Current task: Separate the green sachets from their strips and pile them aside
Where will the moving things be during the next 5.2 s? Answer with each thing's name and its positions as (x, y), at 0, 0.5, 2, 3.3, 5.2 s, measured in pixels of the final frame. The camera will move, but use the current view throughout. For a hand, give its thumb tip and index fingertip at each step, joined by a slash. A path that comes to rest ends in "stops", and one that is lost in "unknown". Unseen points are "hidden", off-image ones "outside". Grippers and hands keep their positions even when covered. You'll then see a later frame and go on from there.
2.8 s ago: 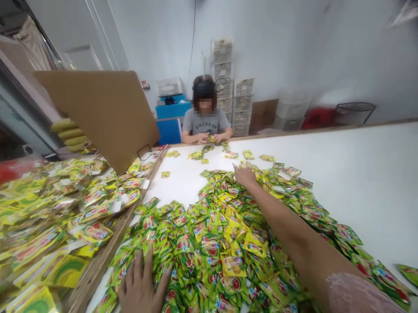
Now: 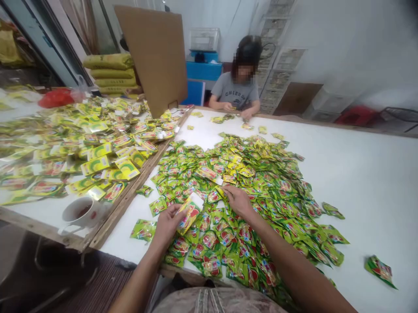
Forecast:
yellow carton with white flap: (189, 213) (183, 220) (179, 227) (182, 225) hidden
left hand: (187, 209)/(186, 209) (182, 215)/(182, 215) (181, 219)/(181, 211) (183, 216)/(184, 209) (136, 153)/(109, 144)
right hand: (226, 191)/(220, 188) (223, 196)/(220, 189) (198, 199)/(198, 196) (195, 206)/(210, 208) (211, 183)/(217, 171)

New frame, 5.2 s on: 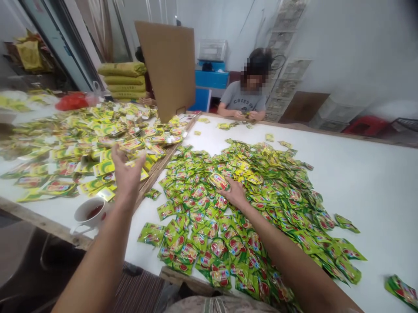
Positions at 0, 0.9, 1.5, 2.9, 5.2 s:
yellow carton with white flap: (219, 182) (198, 219) (202, 220) (197, 223) hidden
heap of green sachets: (243, 213) (243, 213) (243, 213) (243, 213) (245, 188)
left hand: (150, 156)/(124, 147) (197, 215)/(194, 214) (201, 214)/(200, 211) (196, 213)/(197, 212) (203, 178)/(193, 166)
right hand: (219, 189)/(225, 177) (211, 199)/(215, 197) (212, 207)/(213, 210) (217, 204)/(211, 203) (229, 187)/(229, 176)

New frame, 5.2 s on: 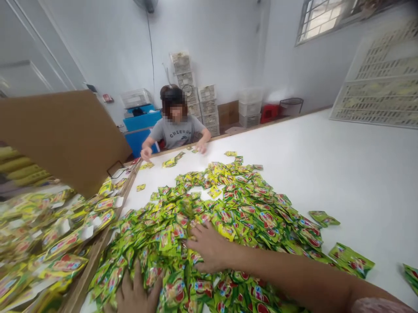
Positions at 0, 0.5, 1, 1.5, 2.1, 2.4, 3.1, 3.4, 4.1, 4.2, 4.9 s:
yellow carton with white flap: (214, 192) (214, 192) (214, 192) (207, 293) outside outside outside outside outside outside outside
small yellow sachet: hidden hidden hidden hidden (225, 251) (230, 269) outside outside outside outside hidden
heap of green sachets: (216, 243) (212, 248) (232, 294) (228, 288) stops
left hand: (156, 270)/(136, 258) (154, 291)/(144, 262) outside outside/(201, 304) outside outside outside outside outside outside outside
right hand: (192, 268)/(187, 244) (309, 294)/(291, 245) outside/(294, 258) (220, 304)/(221, 307) (224, 261)/(224, 245) (232, 272)/(229, 258) outside (227, 275)/(218, 257) outside outside outside

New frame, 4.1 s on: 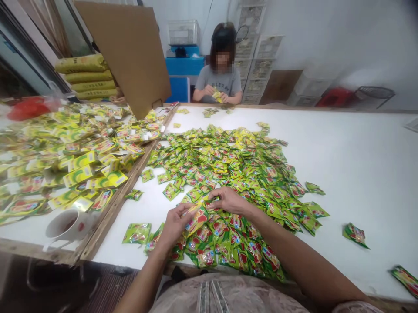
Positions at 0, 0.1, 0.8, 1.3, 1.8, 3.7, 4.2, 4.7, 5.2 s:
yellow carton with white flap: (195, 220) (196, 219) (194, 221) (196, 221) outside hidden hidden hidden hidden
left hand: (197, 210)/(198, 207) (196, 209)/(197, 206) (200, 210)/(199, 204) (196, 210)/(195, 204) (128, 282)/(131, 256) unknown
right hand: (207, 207)/(209, 204) (208, 207)/(208, 204) (204, 204)/(206, 198) (203, 204)/(201, 199) (133, 269)/(131, 268) unknown

